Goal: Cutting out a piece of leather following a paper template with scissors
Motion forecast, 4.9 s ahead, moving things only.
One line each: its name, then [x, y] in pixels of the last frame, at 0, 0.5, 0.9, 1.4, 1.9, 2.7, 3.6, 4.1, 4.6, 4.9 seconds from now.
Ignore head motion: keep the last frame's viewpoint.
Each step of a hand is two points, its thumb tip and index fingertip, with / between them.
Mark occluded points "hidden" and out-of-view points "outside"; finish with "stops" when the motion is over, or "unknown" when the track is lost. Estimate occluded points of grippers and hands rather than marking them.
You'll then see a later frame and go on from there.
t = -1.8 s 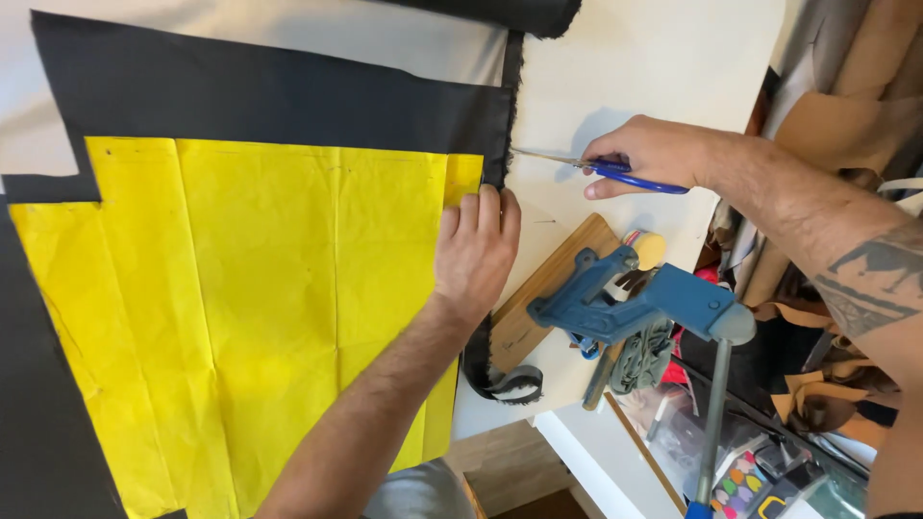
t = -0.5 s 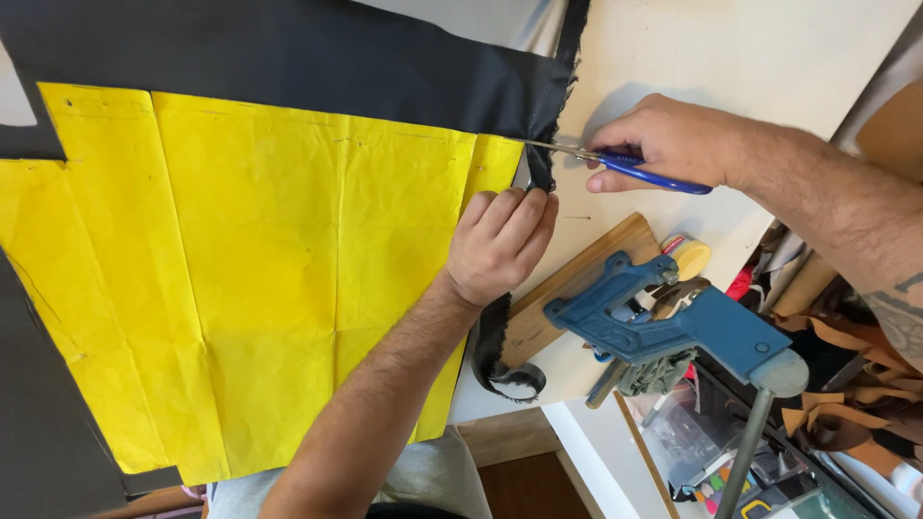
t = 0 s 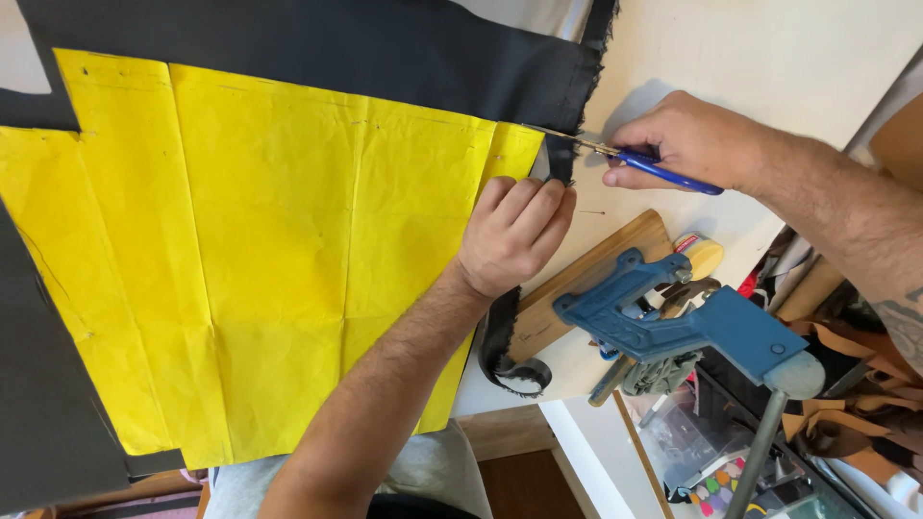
blue-handled scissors: [632, 159] [624, 162] [618, 157] [613, 157] [607, 155] [591, 147] [572, 146] [556, 140] [522, 134] [505, 131]
left hand: [565, 195]/[573, 193] [497, 279]/[493, 191] [493, 276]/[489, 191] [491, 275]/[489, 193] [489, 277]/[487, 193] [490, 276]/[487, 193] [488, 277]/[486, 194] stops
right hand: [604, 183]/[636, 171] [599, 185]/[612, 173] [598, 186]/[604, 172] [589, 182]/[604, 169] [587, 181]/[597, 166] [569, 176]/[586, 155] [550, 172]/[557, 147] [535, 167]/[544, 146] [498, 158]/[513, 139] [485, 156]/[500, 134]

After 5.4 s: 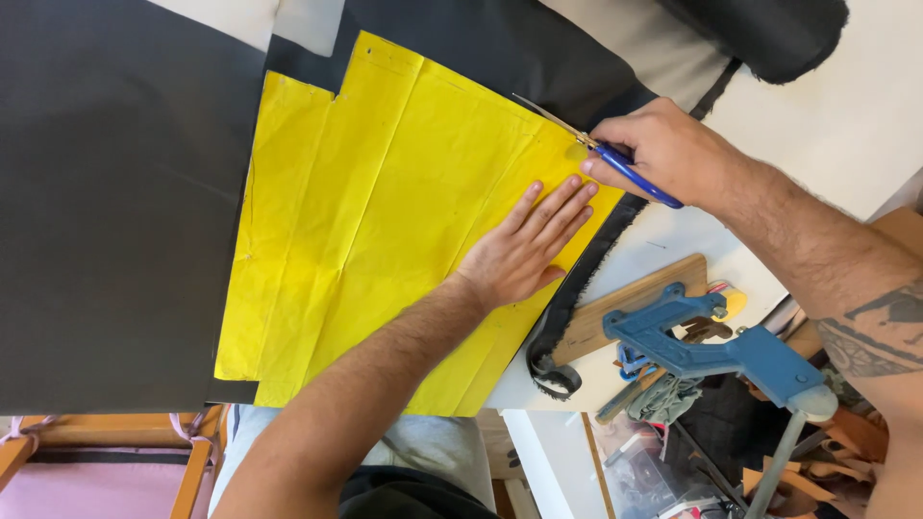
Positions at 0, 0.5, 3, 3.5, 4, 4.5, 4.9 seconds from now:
blue-handled scissors: [601, 148] [558, 123] outside [496, 429] [501, 497] [462, 516] [310, 505]
yellow paper template: [404, 238] [404, 238] [404, 238] [416, 252] [400, 337] [411, 299] [407, 344]
black leather piece: hidden hidden [318, 197] [243, 456] outside [258, 489] [264, 473]
left hand: [565, 267]/[593, 205] [564, 277]/[595, 205] [430, 265]/[423, 224] [239, 376]/[141, 386] [244, 485]/[228, 461] [281, 431]/[273, 413] [281, 440]/[257, 408]
right hand: [584, 163]/[597, 166] [538, 141]/[564, 142] outside [478, 417]/[498, 411] [474, 479]/[503, 470] [457, 494]/[461, 485] [288, 505]/[285, 488]

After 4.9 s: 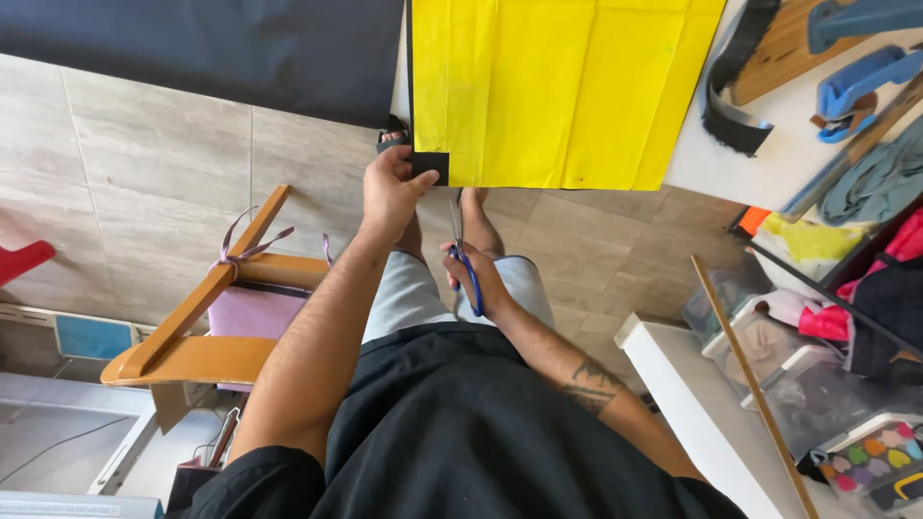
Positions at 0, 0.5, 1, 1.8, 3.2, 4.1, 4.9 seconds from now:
blue-handled scissors: [463, 262] [439, 236] [443, 234] [461, 275] [550, 257] [536, 220] [537, 225]
yellow paper template: [555, 84] [538, 115] [535, 120] [538, 114] [425, 31] [414, 60] [411, 80]
black leather piece: [431, 167] [424, 169] [421, 170] [425, 177] [582, 151] [575, 163] [568, 162]
left hand: [438, 172]/[414, 149] [437, 181]/[413, 150] [434, 181]/[413, 151] [434, 166]/[420, 150] [546, 147]/[531, 153] [545, 160]/[531, 163] [541, 169]/[528, 172]
right hand: [444, 255]/[439, 248] [414, 216]/[415, 221] [421, 217]/[422, 239] [444, 272]/[447, 272] [539, 245]/[528, 244] [522, 211]/[520, 235] [520, 213]/[520, 240]

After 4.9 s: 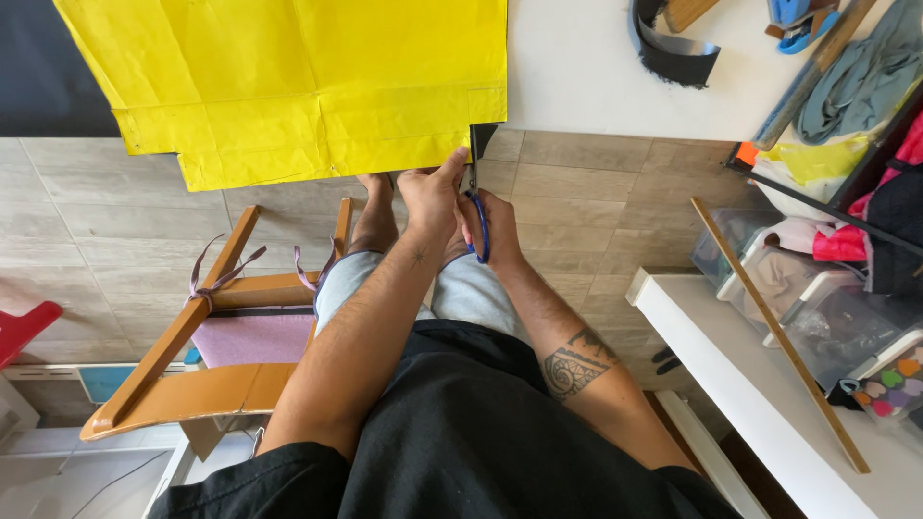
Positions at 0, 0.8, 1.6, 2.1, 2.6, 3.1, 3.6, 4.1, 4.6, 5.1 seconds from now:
blue-handled scissors: [477, 206] [525, 248] [498, 200] [518, 231] [492, 252] [416, 270] [387, 245] [375, 247] [352, 238] [358, 238]
yellow paper template: [296, 79] [287, 57] [313, 67] [313, 63] outside [371, 15] [413, 61] [419, 67] [424, 71] [425, 74]
black leather piece: [485, 136] [470, 135] [488, 136] [491, 127] [509, 106] [290, 168] [343, 166] stops
left hand: [466, 147]/[455, 153] [465, 139]/[455, 148] [484, 139]/[470, 148] [486, 132]/[479, 149] [249, 180]/[248, 169] [244, 137]/[241, 155] [321, 177]/[303, 165] [315, 182]/[300, 168] stops
right hand: [457, 197]/[462, 226] [509, 236]/[504, 249] [479, 194]/[474, 212] [500, 222]/[500, 246] [477, 253]/[472, 252] [398, 271]/[398, 267] [365, 252]/[366, 246] [347, 246]/[361, 260] [330, 238]/[339, 245] [336, 235]/[352, 253]

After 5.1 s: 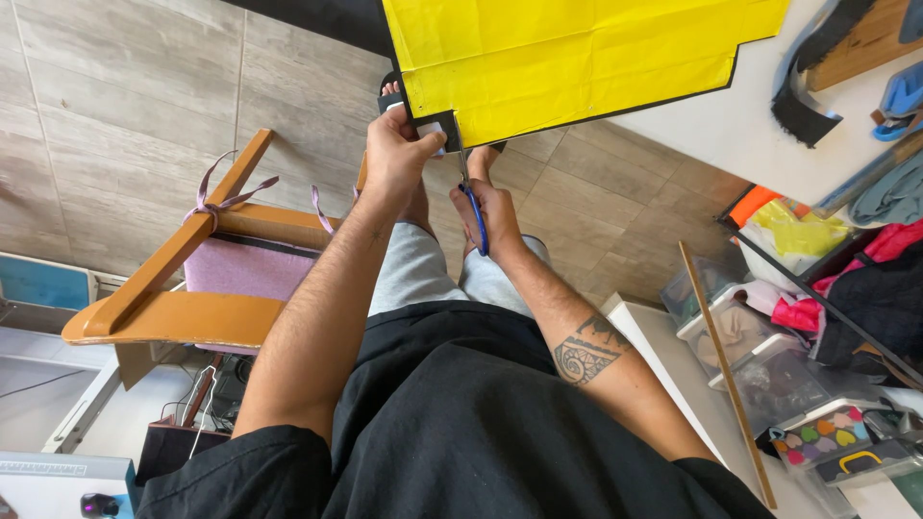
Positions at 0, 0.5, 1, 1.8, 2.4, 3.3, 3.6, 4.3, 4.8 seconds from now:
blue-handled scissors: [470, 199] [467, 195] [515, 258] [603, 273] [644, 240] [650, 233] [677, 233] [675, 232] [623, 227]
yellow paper template: [574, 55] [573, 54] [573, 31] [560, 40] [559, 49] [571, 58] [566, 58] [571, 62] [562, 61]
black leather piece: [446, 124] [444, 127] [444, 134] [596, 177] [606, 169] [614, 172] [609, 170] [616, 174] [609, 170]
left hand: [445, 133]/[434, 112] [441, 138]/[430, 117] [434, 90]/[431, 99] [625, 166]/[604, 159] [628, 171]/[567, 143] [657, 171]/[629, 160] [651, 171]/[625, 159] [659, 169]/[632, 161] [650, 171]/[621, 158]
right hand: [450, 190]/[458, 213] [447, 189]/[455, 212] [496, 253]/[499, 252] [596, 264]/[583, 264] [640, 226]/[620, 235] [642, 215]/[625, 253] [673, 209]/[651, 250] [673, 205]/[652, 243] [610, 228]/[591, 268]

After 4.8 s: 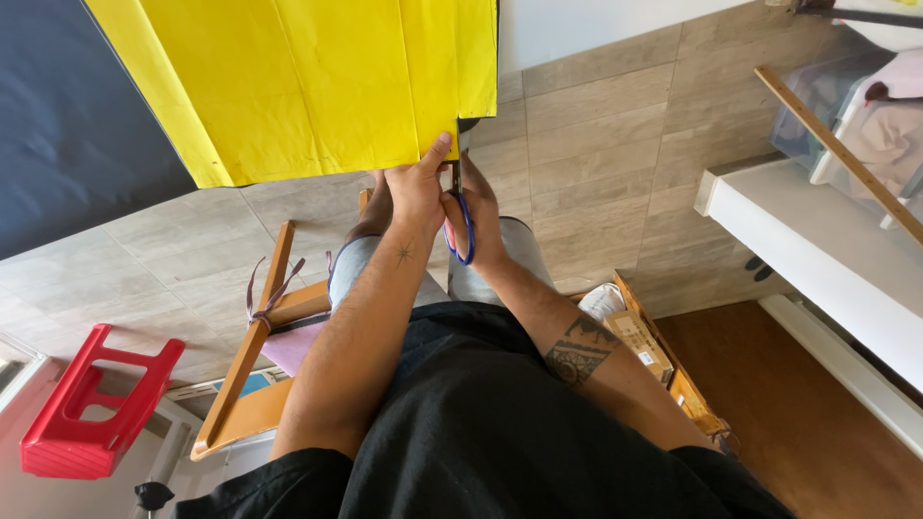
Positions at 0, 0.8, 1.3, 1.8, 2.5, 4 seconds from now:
blue-handled scissors: [459, 202] [483, 220] [509, 212] [497, 202] [482, 239] [434, 246]
yellow paper template: [317, 81] [286, 80] [302, 107] [364, 127] [322, 129] [307, 154]
black leather piece: [467, 125] [432, 135] [440, 126] [427, 171] [414, 186] [415, 191]
left hand: [452, 129]/[423, 131] [404, 137]/[359, 139] [452, 131]/[419, 108] [432, 173]/[407, 158] [395, 163]/[366, 155] [399, 172]/[389, 155]
right hand: [440, 213]/[449, 260] [467, 218]/[463, 227] [493, 215]/[492, 218] [487, 216]/[498, 211] [470, 233]/[462, 256] [424, 231]/[406, 255]

